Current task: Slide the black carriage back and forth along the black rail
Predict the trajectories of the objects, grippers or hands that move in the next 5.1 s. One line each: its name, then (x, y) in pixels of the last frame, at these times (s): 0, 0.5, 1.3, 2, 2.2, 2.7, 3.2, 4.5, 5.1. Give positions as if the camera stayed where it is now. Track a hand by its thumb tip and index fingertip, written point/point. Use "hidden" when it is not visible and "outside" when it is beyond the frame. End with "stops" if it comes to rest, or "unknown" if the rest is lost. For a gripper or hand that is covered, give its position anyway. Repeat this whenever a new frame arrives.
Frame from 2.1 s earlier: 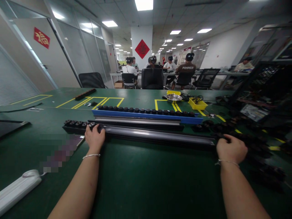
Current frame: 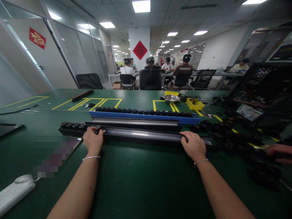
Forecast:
small black carriage block: (98, 130) (99, 130) (100, 130) (106, 131) (109, 130) (110, 131) (112, 131) (118, 132) (120, 132)
left hand: (101, 130)/(96, 128) (101, 129)/(97, 128) (103, 130)/(97, 127) (109, 130)/(103, 127) (111, 131)/(106, 127) (113, 131)/(107, 127) (114, 131)/(108, 127) (119, 132)/(115, 128) (121, 132)/(119, 129)

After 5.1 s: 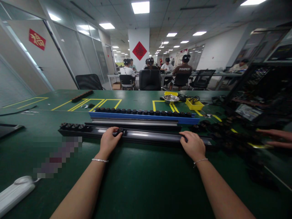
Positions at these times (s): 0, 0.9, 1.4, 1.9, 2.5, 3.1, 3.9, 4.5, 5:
small black carriage block: (120, 132) (124, 132) (127, 132) (128, 132) (130, 132) (132, 132) (136, 133) (138, 132) (140, 133)
left hand: (121, 132)/(118, 129) (123, 134)/(122, 131) (123, 134)/(123, 130) (123, 134)/(124, 131) (126, 136)/(127, 131) (128, 138)/(130, 132) (130, 140)/(133, 132) (132, 142)/(135, 133) (134, 143)/(137, 133)

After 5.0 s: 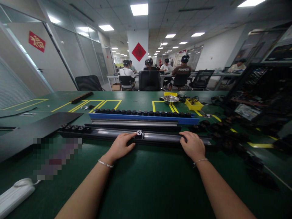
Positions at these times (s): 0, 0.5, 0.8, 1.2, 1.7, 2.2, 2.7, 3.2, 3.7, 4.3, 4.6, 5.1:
small black carriage block: (140, 134) (142, 134) (143, 134) (145, 134) (146, 135) (148, 135) (149, 135) (151, 135) (153, 135) (156, 135) (158, 136) (160, 135)
left hand: (134, 144)/(137, 134) (136, 146)/(139, 134) (137, 147)/(140, 133) (139, 149)/(142, 134) (139, 150)/(143, 135) (141, 151)/(145, 135) stops
right hand: (183, 138)/(180, 134) (182, 137)/(178, 134) (167, 141)/(163, 138) (156, 147)/(151, 138) (156, 148)/(150, 139) (157, 148)/(150, 139) (157, 147)/(151, 139) (158, 146)/(153, 139) (159, 145)/(155, 140) (160, 143)/(158, 141) (162, 142)/(161, 142) (159, 138)/(161, 141)

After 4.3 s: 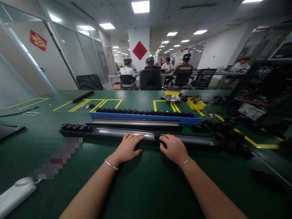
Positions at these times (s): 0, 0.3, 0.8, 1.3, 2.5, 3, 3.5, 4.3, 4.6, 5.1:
small black carriage block: (157, 135) (159, 136) (161, 135) (163, 136) (169, 136) (171, 136) (176, 136) (185, 135) (186, 136) (187, 137)
right hand: (162, 143)/(159, 141) (164, 142)/(162, 141) (160, 137)/(163, 140) (162, 137)/(162, 132) (166, 137)/(168, 133) (168, 137)/(170, 134) (174, 137)/(175, 134) (182, 138)/(185, 131) (183, 138)/(185, 132) (185, 138)/(187, 131)

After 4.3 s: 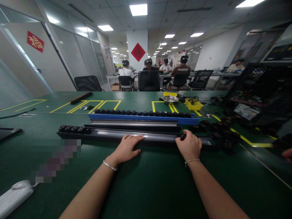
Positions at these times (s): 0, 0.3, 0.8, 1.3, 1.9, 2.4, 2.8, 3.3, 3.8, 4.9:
small black carriage block: (183, 136) (184, 136) (185, 137) (185, 136) (189, 137) (192, 137) (196, 138) (199, 137) (202, 138) (210, 138)
left hand: (140, 151)/(145, 138) (139, 151)/(144, 138) (139, 151)/(144, 138) (139, 151)/(144, 138) (139, 150)/(144, 138) (139, 150)/(144, 138) (139, 150)/(144, 138) (138, 147)/(143, 138) stops
right hand: (180, 138)/(183, 131) (181, 138)/(183, 133) (183, 138)/(185, 132) (183, 138)/(185, 131) (187, 138)/(188, 131) (189, 138)/(192, 131) (193, 139)/(196, 132) (196, 139)/(199, 132) (199, 140)/(201, 133) (206, 139)/(210, 133)

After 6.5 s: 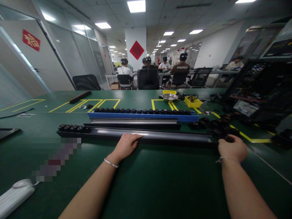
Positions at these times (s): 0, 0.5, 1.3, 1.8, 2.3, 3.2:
left hand: (136, 142)/(142, 136) (138, 143)/(142, 139) (138, 144)/(142, 140) (93, 129)/(86, 125) (91, 132)/(87, 130) (94, 132)/(93, 131)

